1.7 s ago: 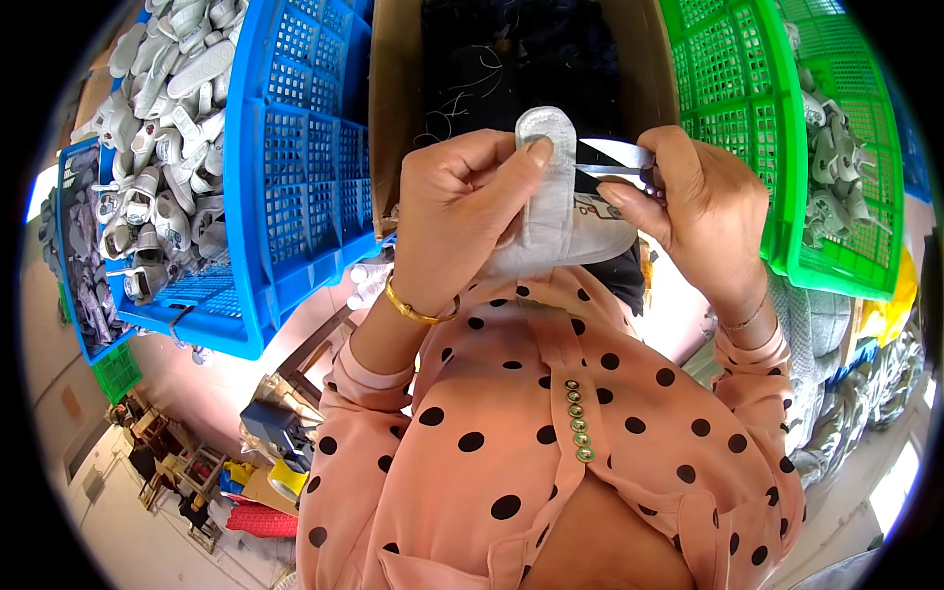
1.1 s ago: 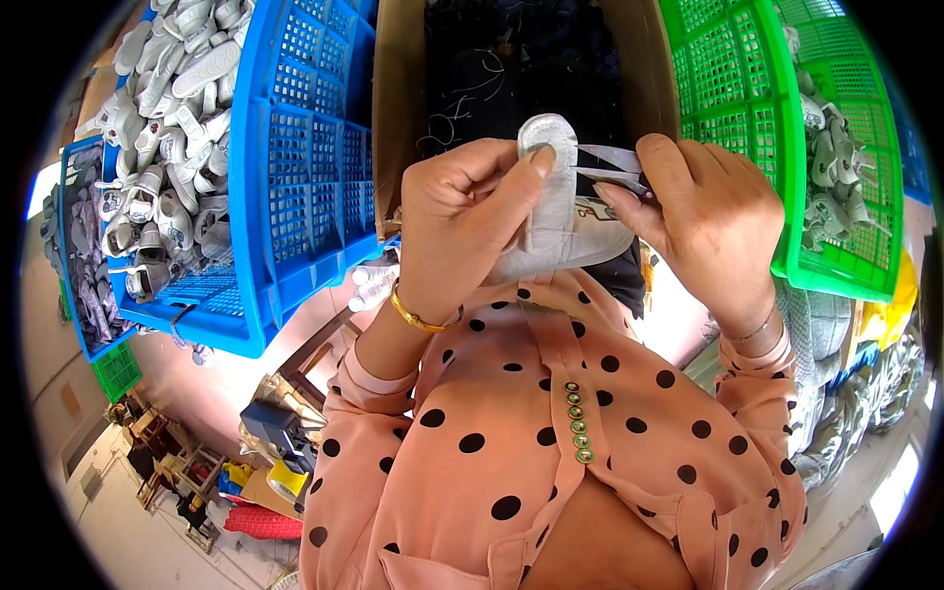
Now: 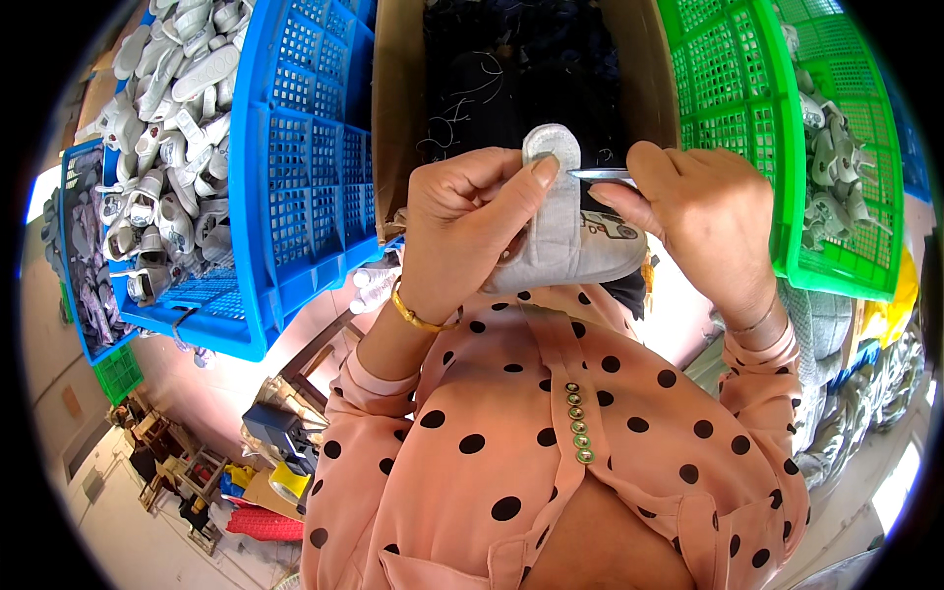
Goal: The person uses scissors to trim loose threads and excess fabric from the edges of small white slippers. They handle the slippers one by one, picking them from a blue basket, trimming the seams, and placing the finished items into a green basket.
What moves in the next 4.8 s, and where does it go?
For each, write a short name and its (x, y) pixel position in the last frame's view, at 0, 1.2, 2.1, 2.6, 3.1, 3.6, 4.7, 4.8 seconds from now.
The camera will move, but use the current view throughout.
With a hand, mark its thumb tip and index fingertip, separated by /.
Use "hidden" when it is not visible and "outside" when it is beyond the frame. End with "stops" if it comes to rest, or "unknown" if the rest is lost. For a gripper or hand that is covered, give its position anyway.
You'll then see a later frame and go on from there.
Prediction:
small metal scissors: (619, 176) (674, 103) (600, 167) (590, 216) (572, 208) (598, 205) (598, 168) (599, 169)
white slipper with cartoon print: (563, 245) (568, 192) (559, 255) (553, 248) (554, 251) (557, 249) (547, 259) (545, 259)
left hand: (547, 168)/(550, 197) (525, 166)/(524, 137) (552, 221)/(544, 211) (524, 195)/(517, 200) (531, 206)/(521, 195) (545, 212)/(535, 202) (510, 203)/(500, 189) (510, 197)/(498, 179)
right hand: (604, 200)/(661, 192) (634, 112)/(624, 130) (581, 170)/(577, 189) (572, 230)/(610, 222) (565, 220)/(602, 215) (582, 216)/(624, 220) (568, 179)/(568, 192) (569, 180)/(568, 193)

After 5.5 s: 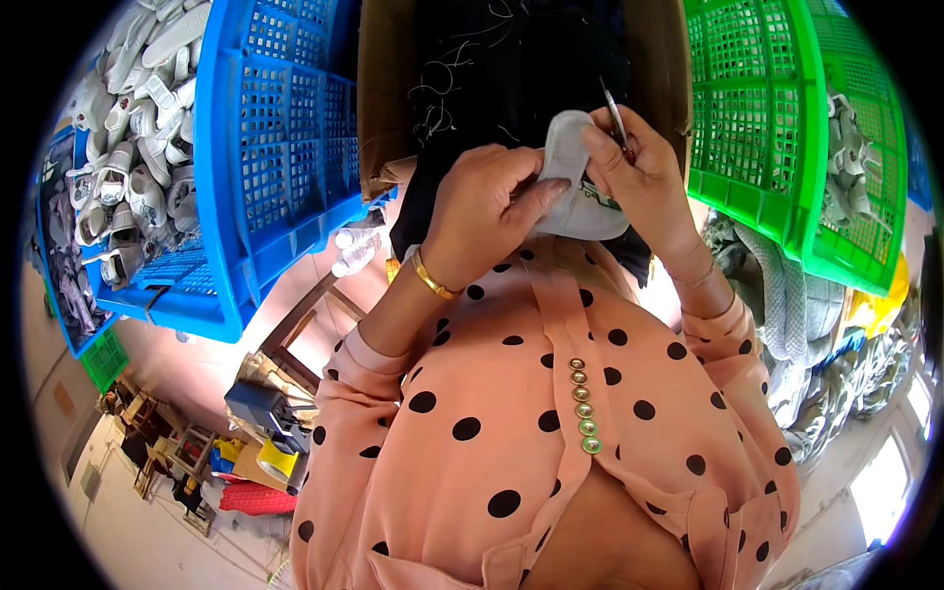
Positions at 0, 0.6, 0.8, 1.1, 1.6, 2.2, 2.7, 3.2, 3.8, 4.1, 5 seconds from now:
small metal scissors: (617, 121) (674, 67) (606, 134) (676, 117) (679, 109) (665, 155) (648, 210) (629, 255) (627, 194) (606, 187) (598, 186)
white slipper with cartoon print: (568, 206) (545, 229) (558, 225) (552, 222) (542, 124) (566, 134) (544, 192) (566, 211) (574, 221) (575, 221) (561, 213)
left hand: (551, 189)/(545, 168) (542, 173)/(546, 152) (548, 177)/(555, 148) (545, 166)/(552, 136) (564, 200)/(594, 170) (545, 228)/(538, 164) (572, 249)/(576, 210) (550, 216)/(552, 198) (555, 200)/(557, 195) (551, 191)/(551, 182) (502, 175)/(515, 147)
right hand: (578, 139)/(589, 139) (637, 83)/(663, 70) (588, 133)/(611, 107) (630, 115)/(646, 96) (676, 115)/(643, 118) (629, 161)/(629, 127) (610, 207)/(609, 165) (595, 258)/(612, 218) (618, 204)/(643, 199) (600, 195)/(636, 190) (590, 195)/(626, 190)

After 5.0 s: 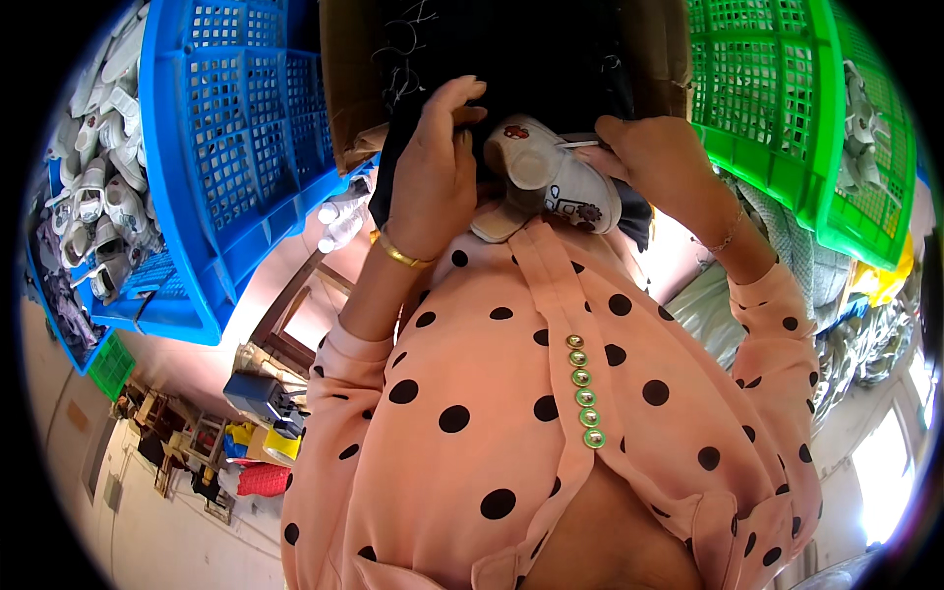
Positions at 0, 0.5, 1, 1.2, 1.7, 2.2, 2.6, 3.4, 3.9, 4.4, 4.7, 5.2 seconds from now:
small metal scissors: (590, 143) (597, 159) (600, 177) (613, 183) (579, 175) (569, 173) (570, 172) (597, 160) (591, 152) (624, 108) (637, 121) (645, 144)
white slipper with cartoon print: (550, 174) (546, 195) (535, 222) (534, 220) (532, 222) (531, 225) (532, 224) (536, 220) (534, 218) (563, 117) (548, 124) (538, 148)
left hand: (480, 137)/(492, 105) (527, 157)/(531, 144) (525, 187)/(533, 184) (522, 182)/(532, 179) (519, 179)/(529, 176) (520, 180)/(528, 176) (515, 179)/(526, 175) (519, 181)/(531, 176) (517, 183)/(528, 182) (531, 138)/(542, 111) (495, 170)/(496, 161) (518, 101)/(519, 85)
right hand: (582, 153)/(622, 147) (571, 178)/(586, 149) (566, 190)/(575, 178) (577, 204)/(611, 180) (566, 196)/(609, 180) (556, 192)/(602, 178) (559, 191)/(604, 178) (570, 179)/(569, 177) (561, 175)/(571, 178) (593, 109)/(612, 121) (601, 124)/(606, 139) (602, 147)/(612, 127)

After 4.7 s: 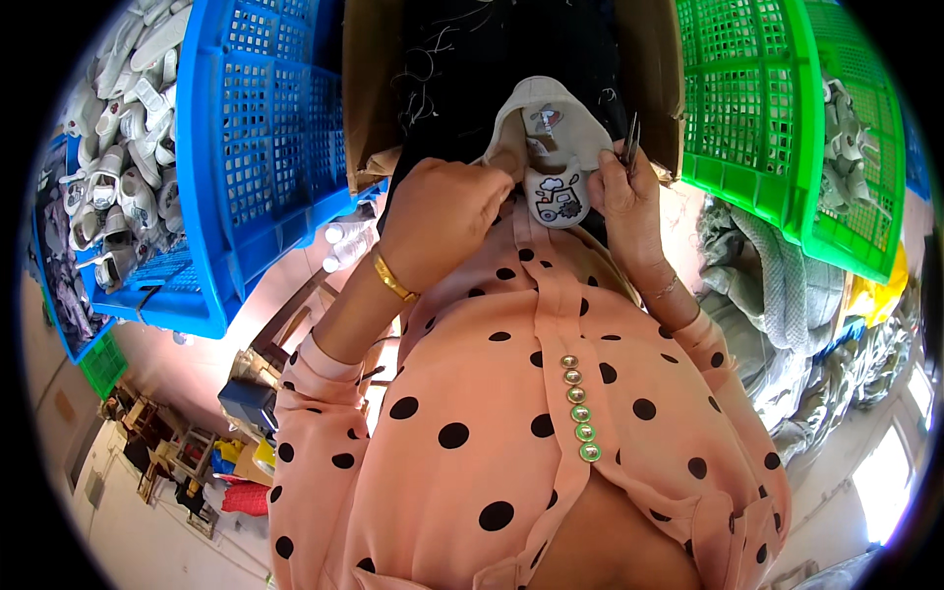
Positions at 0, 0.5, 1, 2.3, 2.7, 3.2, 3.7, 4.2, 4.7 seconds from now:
small metal scissors: (631, 147) (638, 168) (605, 164) (608, 163) (604, 159) (610, 177) (642, 190) (625, 173) (615, 154)
white slipper with cartoon print: (550, 150) (541, 173) (538, 218) (554, 224) (564, 233) (563, 228) (567, 192) (566, 180) (564, 175)
left hand: (500, 191)/(502, 183) (523, 127)/(524, 113) (560, 166)/(561, 147) (562, 175)/(569, 168) (571, 179)/(570, 175) (568, 168)/(566, 159) (454, 75)/(460, 54) (534, 186)/(559, 172) (557, 155)/(563, 144)
right hand: (599, 150)/(602, 165) (599, 171)/(609, 154) (603, 177)/(611, 177) (638, 174)/(645, 174) (646, 176)/(646, 182) (622, 191)/(651, 182) (612, 195)/(604, 198) (602, 176)/(598, 182) (597, 170)/(584, 158)

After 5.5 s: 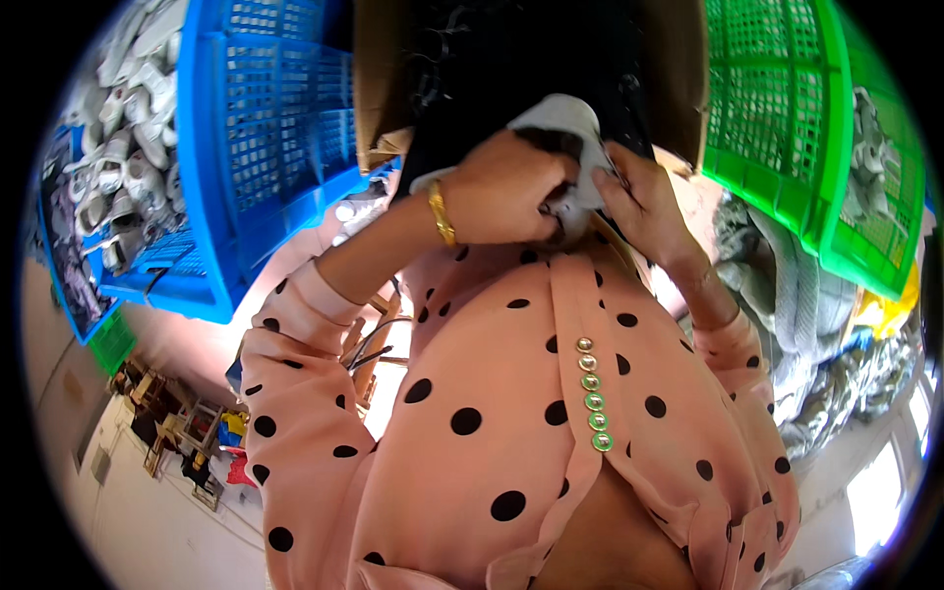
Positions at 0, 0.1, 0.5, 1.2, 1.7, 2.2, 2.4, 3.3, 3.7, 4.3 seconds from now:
small metal scissors: (612, 167) (611, 176) (623, 168) (722, 95) hidden hidden hidden hidden hidden (702, 143)
white slipper with cartoon print: (568, 159) (564, 161) (571, 143) (609, 68) hidden hidden hidden hidden hidden hidden
white slipper with strap: hidden hidden hidden hidden hidden (269, 161) (273, 156) (166, 151) (109, 166) (570, 109)
left hand: (547, 218)/(551, 193) (549, 225)/(550, 202) (558, 196)/(570, 170) (592, 176)/(601, 181) (132, 181)/(128, 176) (268, 165)/(256, 138) (277, 158)/(268, 147) (144, 145)/(148, 162) (59, 243)/(86, 173) (472, 88)/(540, 87)
right hand: (593, 172)/(596, 169) (591, 180)/(594, 174) (605, 168)/(606, 173) (678, 87)/(649, 85) unknown

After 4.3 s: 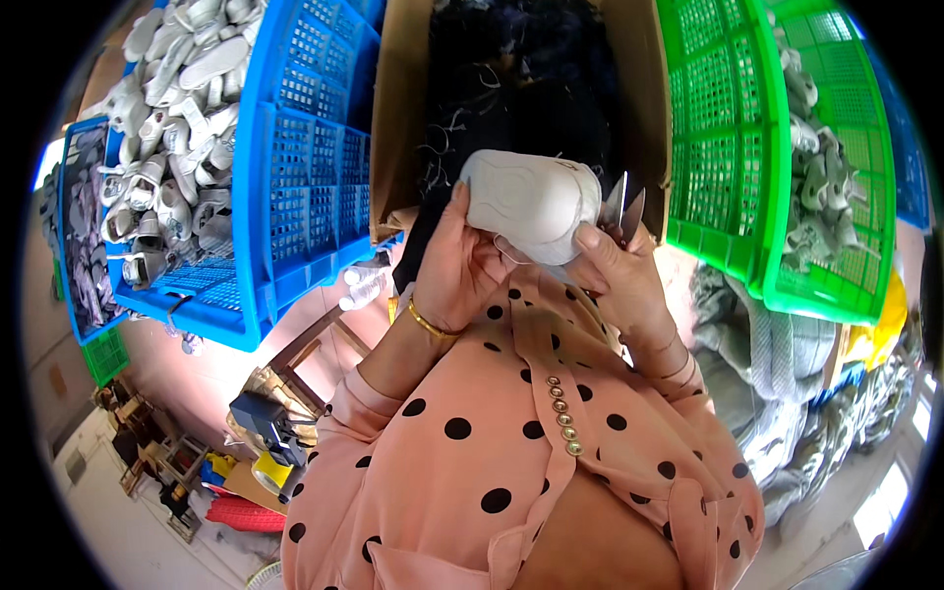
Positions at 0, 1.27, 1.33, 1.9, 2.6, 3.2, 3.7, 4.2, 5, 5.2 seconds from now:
small metal scissors: (625, 221) (587, 243) (584, 243) (616, 204) (565, 236) (565, 211) (565, 205) (589, 220) (585, 228) (588, 234)
white slipper with strap: (531, 204) (536, 249) (534, 249) (526, 254) (528, 251) (530, 247) (535, 238) (541, 242) (541, 248) (541, 251)
left hand: (462, 186)/(514, 183) (533, 276)/(538, 209) (532, 277)/(537, 209) (523, 279)/(528, 217) (525, 216)/(526, 211) (507, 192)/(515, 193) (511, 250)/(509, 221) (503, 225)/(505, 228) (513, 251)/(517, 215) (511, 250)/(517, 219)
right hand: (586, 216)/(567, 230) (565, 249)/(601, 245) (563, 249)/(604, 248) (623, 179)/(606, 226) (548, 246)/(584, 249) (545, 232)/(567, 220) (539, 229)/(550, 193) (562, 229)/(579, 201) (562, 237)/(569, 207) (562, 241)/(570, 208)

